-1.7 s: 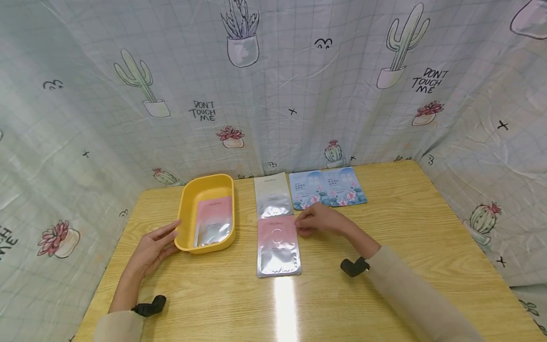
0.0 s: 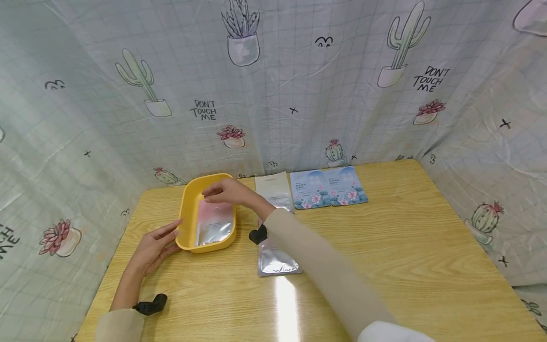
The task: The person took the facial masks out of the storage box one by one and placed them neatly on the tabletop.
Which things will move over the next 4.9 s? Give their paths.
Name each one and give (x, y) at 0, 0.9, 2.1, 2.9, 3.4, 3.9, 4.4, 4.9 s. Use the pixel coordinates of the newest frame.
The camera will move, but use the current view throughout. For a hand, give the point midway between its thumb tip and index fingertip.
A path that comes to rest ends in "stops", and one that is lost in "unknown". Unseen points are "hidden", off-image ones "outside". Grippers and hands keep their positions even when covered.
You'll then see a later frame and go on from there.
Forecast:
pink and silver mask packet: (215, 223) (215, 223) (213, 221) (205, 216) (202, 213) (202, 209) stops
right hand: (201, 199) (209, 204) (204, 204) (213, 196) (205, 202) (204, 200) (202, 208) (210, 205)

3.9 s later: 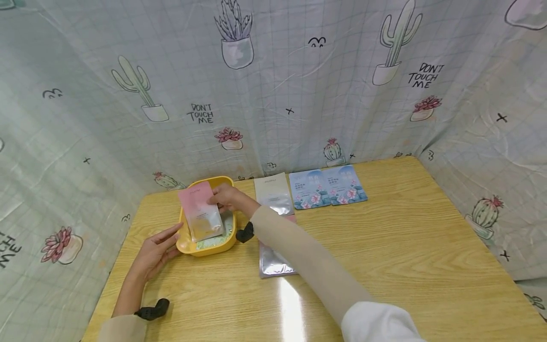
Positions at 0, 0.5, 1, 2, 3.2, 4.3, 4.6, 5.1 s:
pink and silver mask packet: (202, 212) (201, 212) (204, 212) (207, 199) (223, 192) (256, 188) (265, 188) (282, 190)
right hand: (203, 203) (201, 210) (210, 207) (215, 201) (234, 194) (265, 190) (272, 189) (290, 191)

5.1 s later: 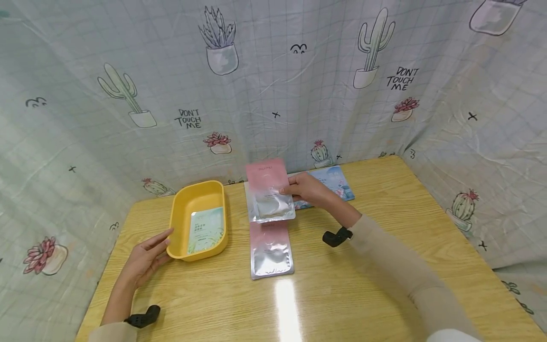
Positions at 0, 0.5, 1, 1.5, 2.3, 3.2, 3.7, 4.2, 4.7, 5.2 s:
pink and silver mask packet: (270, 191) (288, 194) (308, 210) (314, 230) (308, 229) (306, 232) (301, 231) stops
right hand: (278, 192) (298, 196) (319, 213) (323, 230) (323, 232) (322, 230) (325, 220) (291, 215) (248, 210) (209, 201)

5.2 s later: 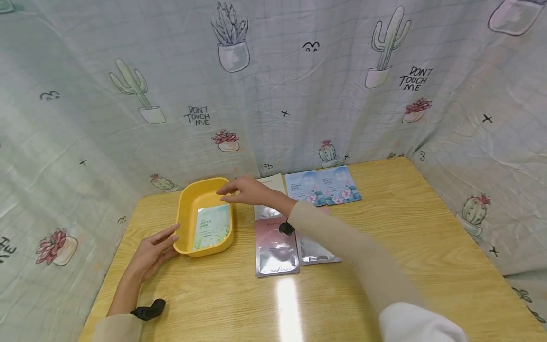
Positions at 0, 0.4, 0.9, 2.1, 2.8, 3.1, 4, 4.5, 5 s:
green floral mask packet: (212, 227) (212, 227) (212, 227) (208, 228) (206, 225) (204, 222) (193, 222) (197, 207) (196, 191)
right hand: (217, 199) (201, 200) (189, 211) (196, 213) (190, 208) (198, 209) (204, 209) (202, 192) (204, 188)

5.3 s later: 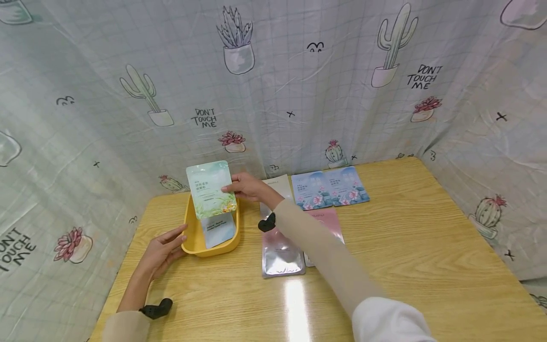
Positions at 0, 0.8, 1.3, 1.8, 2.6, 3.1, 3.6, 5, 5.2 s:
green floral mask packet: (211, 189) (227, 187) (242, 187) (247, 188) (266, 188) (280, 188) (291, 189) (347, 204) (356, 209)
right hand: (219, 188) (234, 186) (251, 188) (264, 188) (283, 187) (293, 187) (308, 189) (358, 206) (365, 209)

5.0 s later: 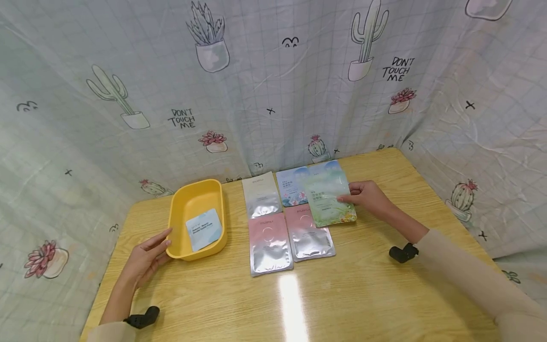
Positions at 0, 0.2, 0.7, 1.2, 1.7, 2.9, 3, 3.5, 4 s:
green floral mask packet: (330, 199) (339, 203) (352, 211) (351, 217) (350, 218) (347, 220) stops
right hand: (341, 200) (348, 202) (361, 210) (364, 213) (363, 214) (362, 216) (363, 216) (363, 211) (341, 203)

